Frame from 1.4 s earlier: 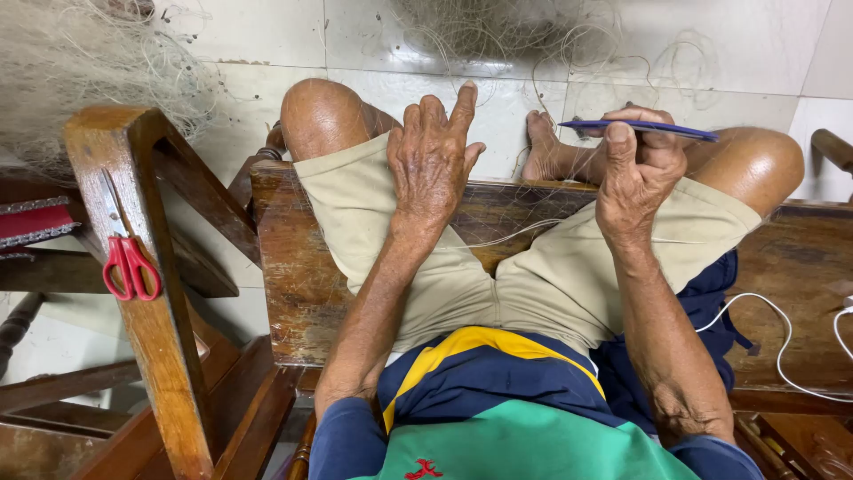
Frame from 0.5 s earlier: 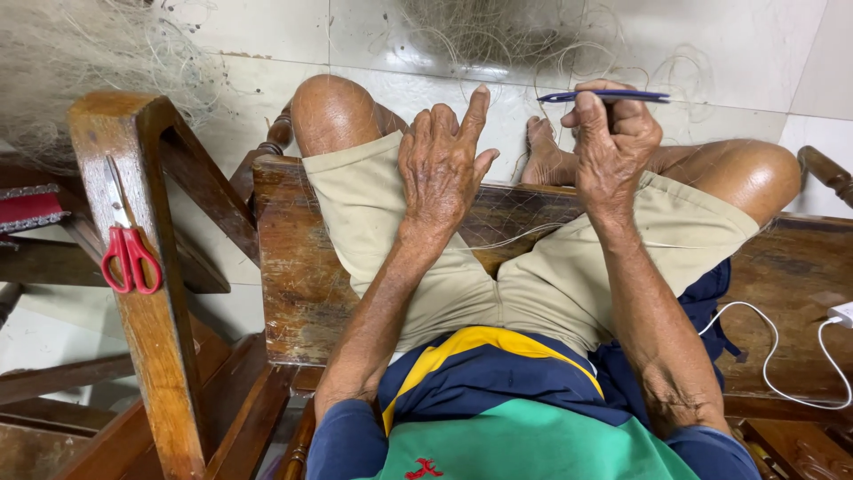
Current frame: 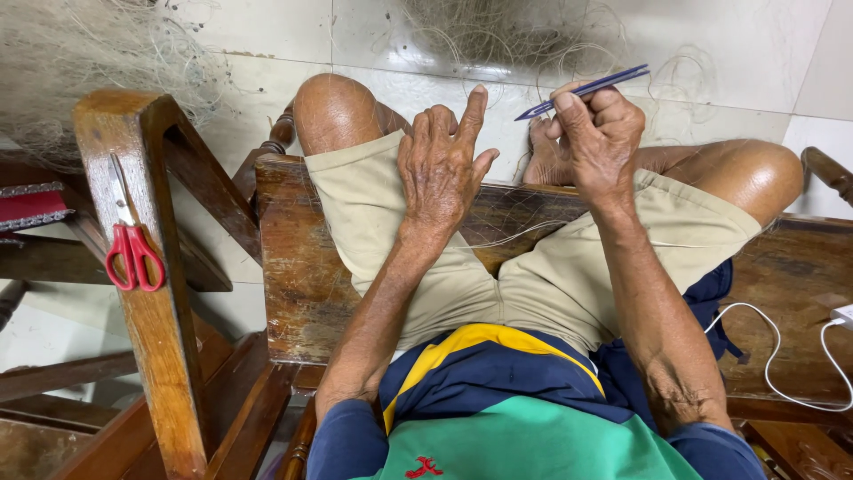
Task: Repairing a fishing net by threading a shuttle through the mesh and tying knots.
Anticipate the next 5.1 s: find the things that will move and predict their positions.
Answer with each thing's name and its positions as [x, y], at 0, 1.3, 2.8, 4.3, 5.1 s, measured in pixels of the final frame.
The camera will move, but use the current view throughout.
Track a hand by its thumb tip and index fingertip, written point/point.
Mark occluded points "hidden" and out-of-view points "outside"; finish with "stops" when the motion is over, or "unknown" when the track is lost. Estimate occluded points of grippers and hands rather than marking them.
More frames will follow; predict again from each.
blue netting shuttle: [582, 91] [507, 132] [543, 146] [530, 272] [451, 220]
left hand: [494, 155]/[478, 88] [462, 170]/[460, 168] [498, 195]/[484, 205] [546, 283]/[541, 253] [443, 216]/[458, 204]
right hand: [558, 94]/[566, 122] [570, 119]/[563, 100] [696, 141]/[680, 106] [541, 266]/[533, 254] [567, 189]/[616, 140]

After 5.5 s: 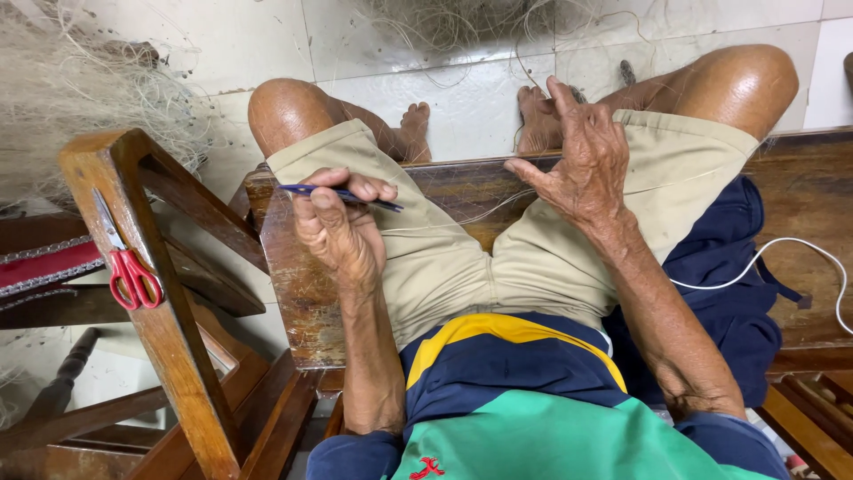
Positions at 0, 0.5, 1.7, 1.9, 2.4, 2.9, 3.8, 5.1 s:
blue netting shuttle: [341, 195] [308, 225] [425, 248] [463, 247] [508, 243] [538, 255] [551, 161] [499, 122]
left hand: [321, 195]/[342, 177] [287, 230]/[303, 207] [437, 256]/[446, 233] [471, 257]/[474, 231] [513, 251]/[502, 209] [475, 223]/[459, 196] [479, 114]/[480, 119] [488, 128]/[488, 129]
right hand: [502, 161]/[554, 82] [508, 161]/[557, 88] [513, 175]/[537, 122] [535, 203]/[549, 155] [509, 247]/[502, 233] [547, 248]/[531, 248] [549, 164]/[553, 148] [497, 123]/[502, 102]

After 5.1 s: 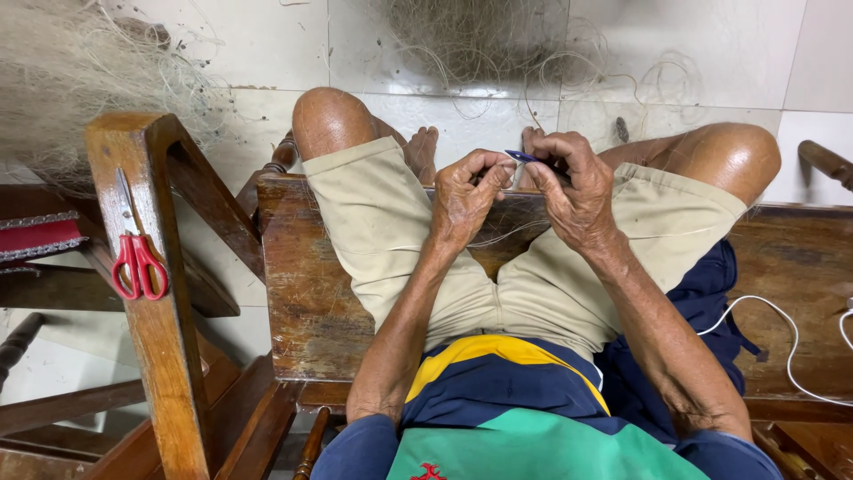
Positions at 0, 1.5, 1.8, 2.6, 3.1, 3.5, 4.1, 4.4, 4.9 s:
blue netting shuttle: [530, 159] [642, 143] [586, 171] [580, 226] [593, 236] [579, 254] [606, 262] [656, 253] [667, 207]
left hand: [515, 162]/[513, 162] [518, 167]/[517, 164] [524, 168]/[521, 165] [510, 158]/[503, 139] [523, 175]/[520, 168] [514, 179]/[512, 174] [505, 174]/[505, 171] stops
right hand: [529, 159]/[537, 141] [626, 147]/[626, 134] [568, 187]/[576, 160] [559, 226]/[559, 221] [574, 235]/[575, 232] [561, 252]/[561, 249] [590, 259]/[588, 258] [632, 244]/[634, 247] [655, 198]/[652, 197]

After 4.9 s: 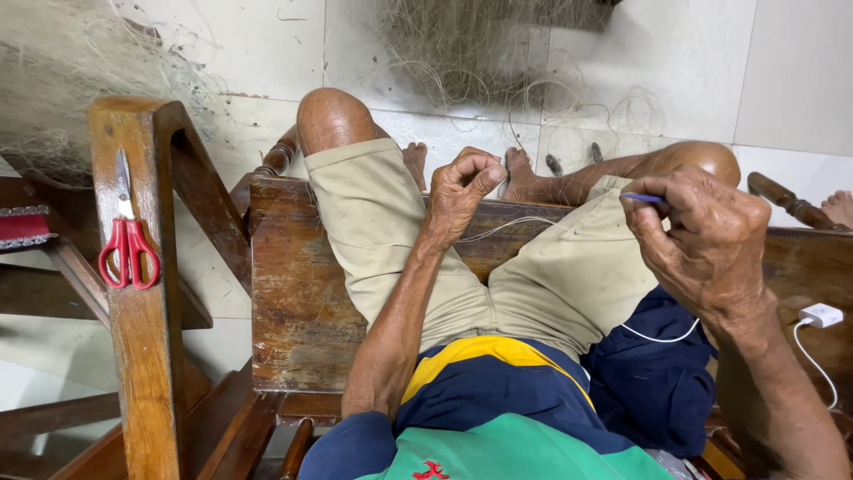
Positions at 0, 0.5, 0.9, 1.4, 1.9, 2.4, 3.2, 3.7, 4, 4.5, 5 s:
blue netting shuttle: [650, 200] [665, 205] [679, 208] [694, 188] [702, 187] [678, 183] [696, 148] [605, 156] [562, 169] [552, 172] [546, 165]
left hand: [501, 171]/[501, 172] [500, 167]/[499, 169] [501, 168]/[499, 169] [494, 171]/[493, 170] [495, 169]/[494, 172] [504, 172]/[495, 145] [520, 192]/[492, 131] [512, 191]/[499, 155] [521, 192]/[501, 148] [520, 194]/[498, 150] [520, 199]/[498, 153]
right hand: [640, 192]/[638, 191] [655, 199]/[651, 197] [670, 199]/[666, 199] [684, 175]/[681, 183] [692, 168]/[694, 182] [661, 170]/[659, 171] [687, 141]/[695, 115] [613, 158]/[610, 149] [575, 176]/[569, 163] [558, 180]/[560, 167] [552, 174]/[551, 165]

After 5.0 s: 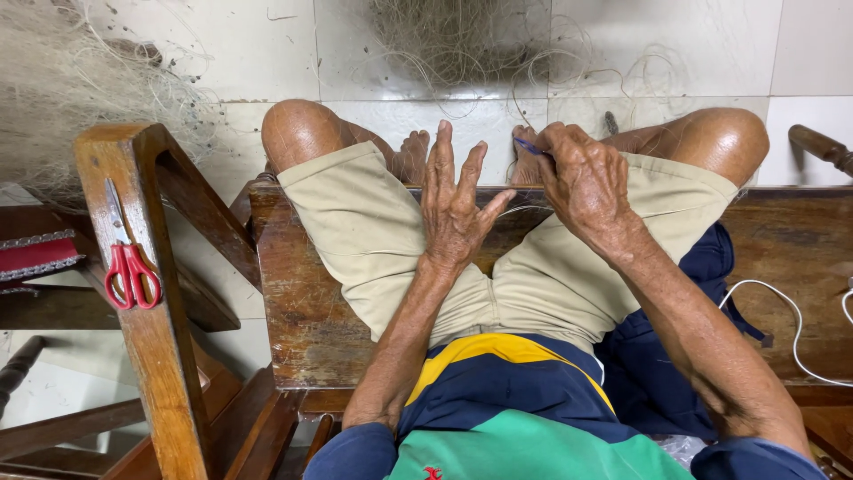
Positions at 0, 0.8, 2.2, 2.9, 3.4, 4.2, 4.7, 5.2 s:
blue netting shuttle: [537, 149] [521, 163] [631, 137] [547, 215] [544, 225] [522, 225] [512, 232] [475, 256]
left hand: [514, 187]/[484, 141] [524, 201]/[478, 137] [517, 193]/[488, 155] [490, 205]/[486, 177] [481, 221]/[476, 188] [511, 232]/[516, 221] [505, 238]/[510, 229] [476, 259]/[483, 253]
right hand: [545, 158]/[542, 149] [513, 162]/[521, 148] [659, 136]/[657, 126] [554, 210]/[557, 202] [546, 223]/[549, 216] [585, 191]/[562, 155] [557, 197]/[570, 150] [566, 173]/[585, 136]

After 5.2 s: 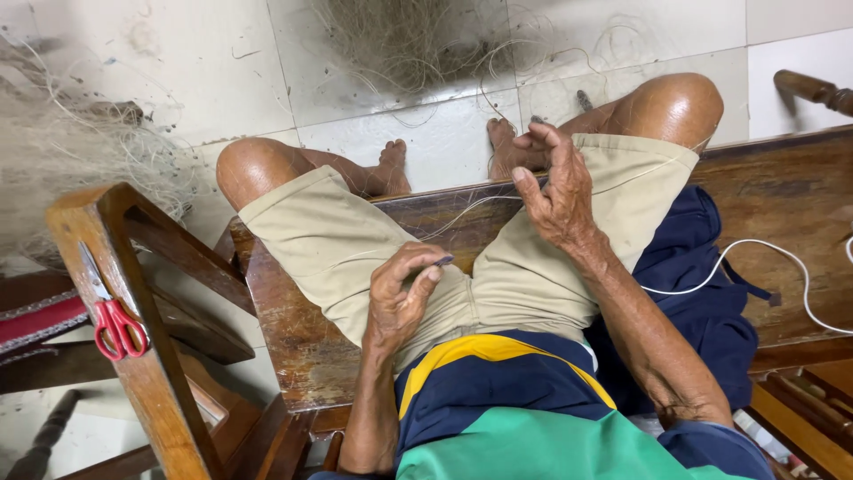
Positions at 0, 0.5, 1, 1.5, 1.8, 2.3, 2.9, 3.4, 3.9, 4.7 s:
blue netting shuttle: [436, 264] [417, 269] [426, 262] [425, 223] [402, 174] [403, 172] [462, 97] [459, 39] [443, 38] [526, 92]
left hand: [437, 266]/[443, 259] [421, 286]/[426, 280] [427, 275]/[426, 273] [423, 238]/[423, 231] [398, 195]/[401, 189] [395, 200]/[398, 186] [434, 106]/[440, 102] [434, 57]/[444, 53] [435, 58]/[443, 51] [509, 108]/[512, 87]
right hand: [517, 167]/[530, 128] [507, 157]/[519, 117] [504, 146]/[501, 127] [505, 146]/[511, 151] [513, 135]/[522, 141] [513, 149]/[514, 148] [511, 154]/[515, 160] [516, 153]/[519, 159] [516, 152]/[517, 158] [535, 149]/[538, 155]

